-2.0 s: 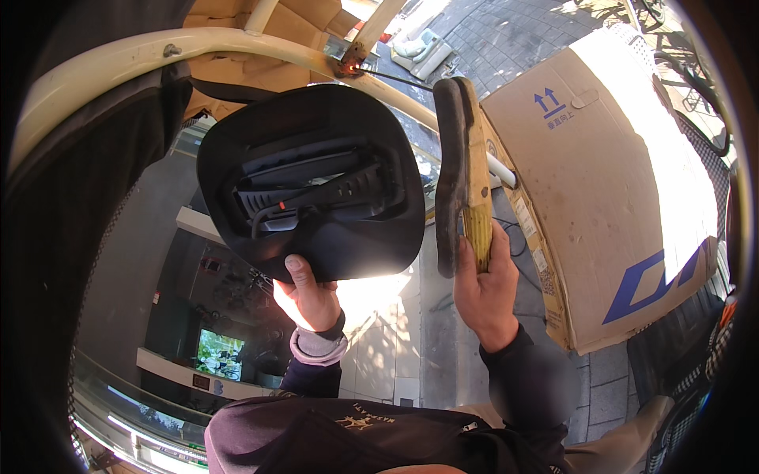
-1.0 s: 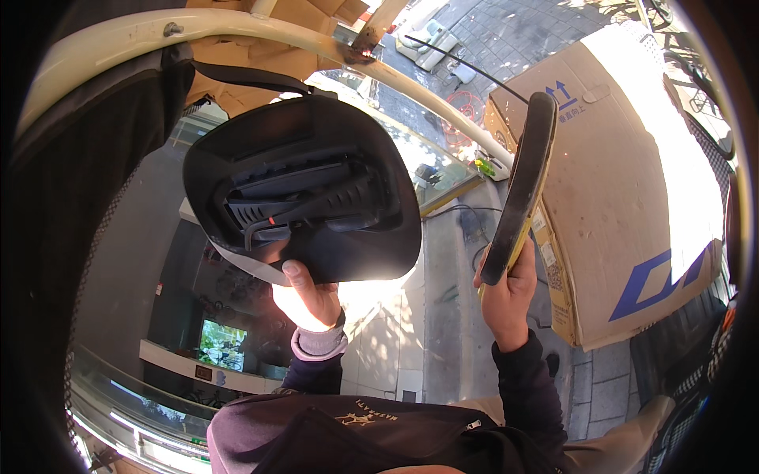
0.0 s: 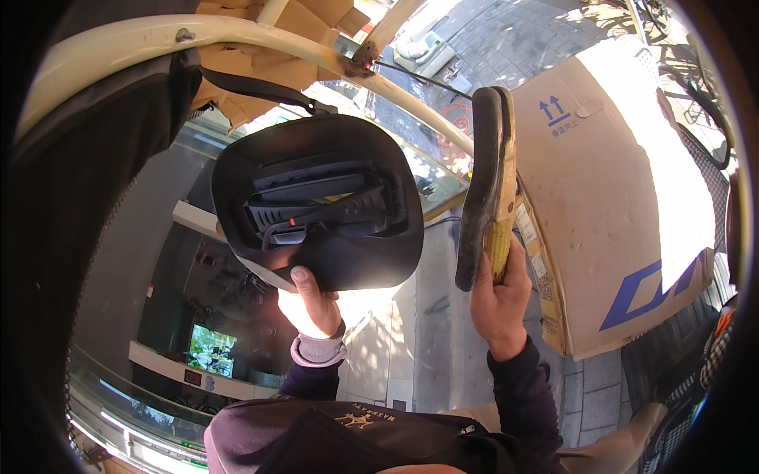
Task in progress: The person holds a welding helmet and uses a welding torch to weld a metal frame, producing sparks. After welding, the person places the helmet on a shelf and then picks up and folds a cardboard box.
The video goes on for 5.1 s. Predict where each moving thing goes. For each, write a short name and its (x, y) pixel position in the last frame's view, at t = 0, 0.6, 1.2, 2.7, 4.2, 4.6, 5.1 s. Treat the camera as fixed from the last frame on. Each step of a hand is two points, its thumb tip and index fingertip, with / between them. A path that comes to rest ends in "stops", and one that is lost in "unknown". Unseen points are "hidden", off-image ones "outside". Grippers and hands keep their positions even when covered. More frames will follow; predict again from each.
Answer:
black welding helmet: (318, 201) (343, 219) (401, 265) (356, 316) (353, 333) (350, 313) (344, 317)
yellow welding electrode holder: (492, 187) (519, 210) (529, 242) (336, 235) (393, 258) (373, 259) (398, 260)
left hand: (297, 272)/(293, 238) (321, 274)/(324, 250) (380, 300)/(392, 288) (351, 338)/(361, 338) (345, 345)/(351, 353) (339, 324)/(347, 329) (330, 321)/(334, 325)
right hand: (480, 255)/(499, 227) (492, 272)/(506, 249) (498, 289)/(509, 278) (369, 253)/(387, 232) (418, 268)/(425, 270) (391, 269)/(396, 269) (416, 268)/(414, 260)

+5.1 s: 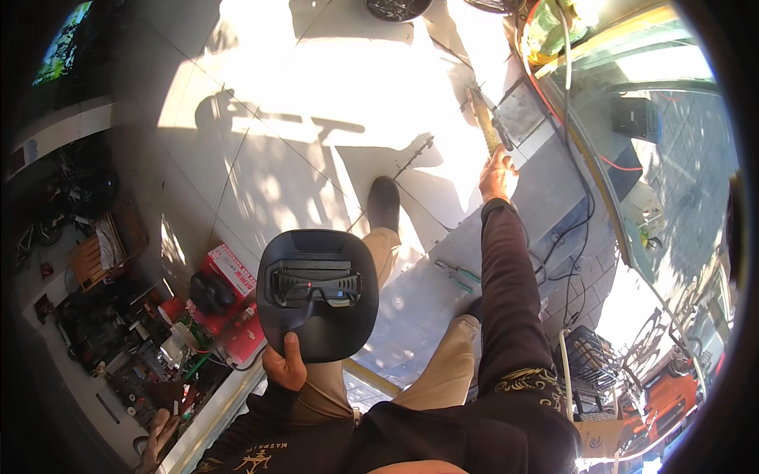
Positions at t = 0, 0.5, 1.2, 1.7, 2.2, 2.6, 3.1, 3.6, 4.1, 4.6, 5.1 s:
black welding helmet: (318, 294) (322, 228) (161, 122) (151, 8) hidden hidden hidden hidden hidden hidden hidden
left hand: (291, 334)/(291, 320) (292, 265)/(299, 267) (150, 140)/(162, 147) outside unknown
right hand: (489, 160)/(502, 147) (464, 308)/(474, 303) (372, 113)/(387, 130) unknown

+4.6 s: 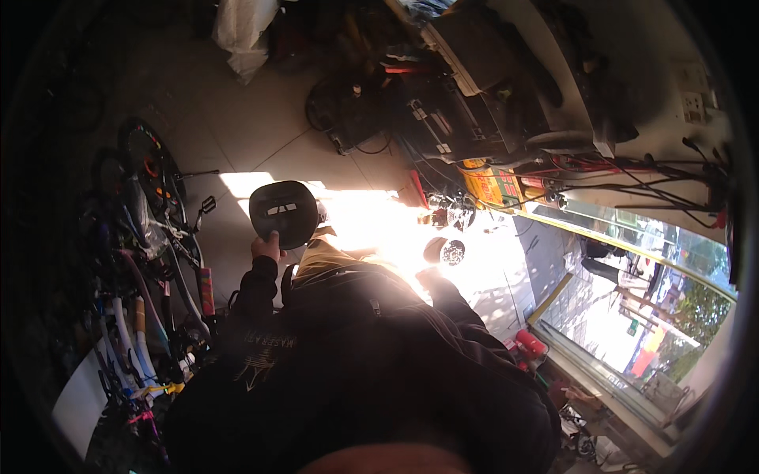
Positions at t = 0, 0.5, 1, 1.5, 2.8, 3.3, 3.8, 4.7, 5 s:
black welding helmet: (283, 213) (336, 169) (385, 126) (391, 72) (410, 35) outside (434, 50) outside outside
left hand: (274, 230)/(275, 238) (314, 180)/(307, 180) (356, 146)/(357, 138) (371, 103)/(377, 108) outside outside outside outside outside
right hand: (416, 277)/(419, 280) (398, 284)/(395, 283) (424, 220)/(423, 213) (382, 131)/(374, 133) (358, 36)/(374, 43) outside (389, 65)/(406, 69) (371, 53)/(395, 25) (378, 41)/(407, 21)

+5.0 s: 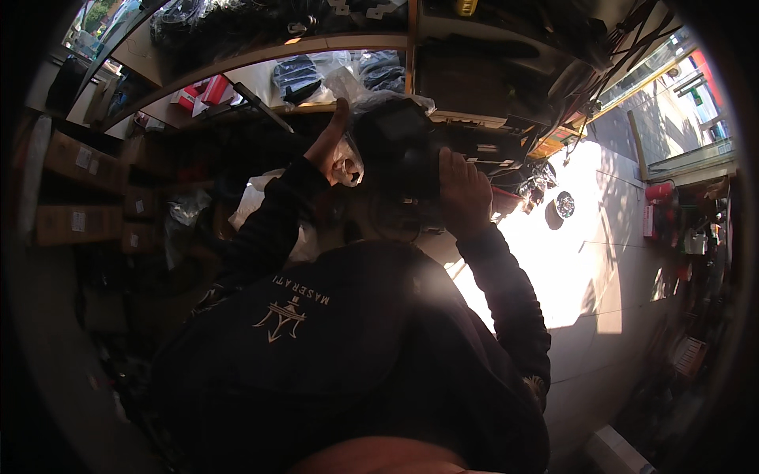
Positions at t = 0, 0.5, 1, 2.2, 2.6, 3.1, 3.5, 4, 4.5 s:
black welding helmet: (397, 152) (363, 164) (371, 197) outside outside hidden hidden hidden hidden
clear plastic bag: (362, 101) (343, 109) (356, 125) outside outside hidden hidden hidden hidden
left hand: (332, 103)/(375, 127) (332, 136)/(342, 136) (329, 183)/(342, 172) (317, 21)/(316, 9) (351, 11)/(342, 3) (372, 200)/(373, 201) (446, 216)/(441, 210) (549, 211)/(545, 213) (588, 195)/(584, 196)
right hand: (446, 181)/(447, 148) (379, 209)/(386, 172) (445, 186)/(440, 183) (429, 207)/(421, 202) (443, 240)/(438, 237) (526, 270)/(518, 265) (575, 267)/(564, 268) (573, 315)/(564, 316) (617, 283)/(609, 284)

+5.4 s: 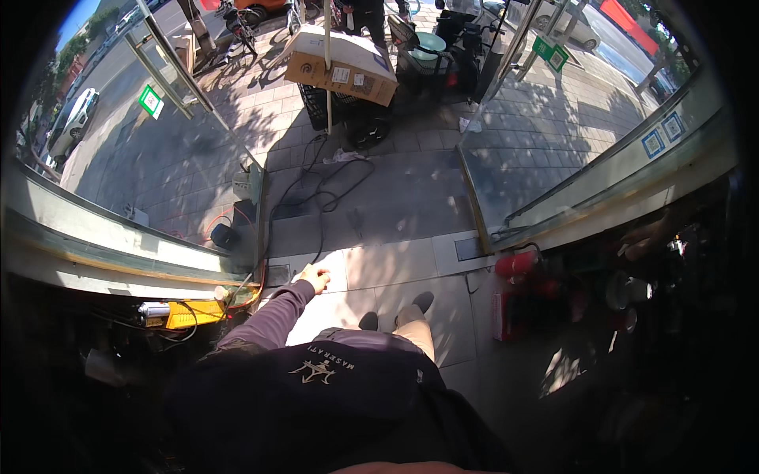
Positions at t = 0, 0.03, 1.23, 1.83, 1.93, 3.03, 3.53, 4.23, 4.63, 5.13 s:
folded brown cardboard piece: hidden hidden outside outside outside outside outside outside outside (267, 37)
left hand: (327, 276)/(328, 272) (328, 273)/(329, 269) (337, 146)/(338, 153) (312, 1)/outside (312, 1)/outside (288, 1)/outside (270, 16)/(274, 0) (275, 9)/outside (266, 8)/(263, 7) (254, 50)/(244, 52)
right hand: (421, 370)/(420, 375) (425, 364)/(424, 369) (466, 207)/(467, 214) (446, 167)/(447, 173) (444, 170)/(444, 175) (435, 146)/(434, 152) (436, 152)/(437, 159) outside outside outside

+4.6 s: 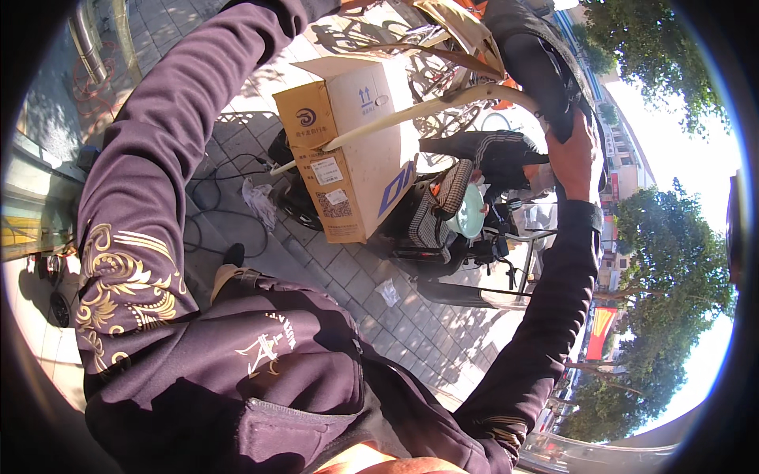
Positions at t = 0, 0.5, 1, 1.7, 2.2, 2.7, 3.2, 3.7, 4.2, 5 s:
folded brown cardboard piece: (433, 30) (316, 39) (293, 106) (284, 215) (314, 254) (348, 303) (322, 277) (238, 149) (234, 86) (202, 51)
left hand: outside (288, 31)/(283, 16) (254, 140)/(252, 140) (246, 214)/(252, 215) (221, 228)/(220, 234) (165, 280)/(165, 284) (171, 262)/(168, 264) (224, 165)/(217, 160) (229, 105)/(229, 102) (206, 55)/(204, 56)
right hand: (553, 134)/(571, 107) (541, 140)/(563, 112) (526, 145)/(560, 118) (307, 239)/(303, 238) (319, 283)/(317, 278) (336, 321)/(335, 315) (328, 298)/(328, 295) (261, 195)/(266, 167) (249, 118)/(259, 100) (339, 113)/(357, 112)

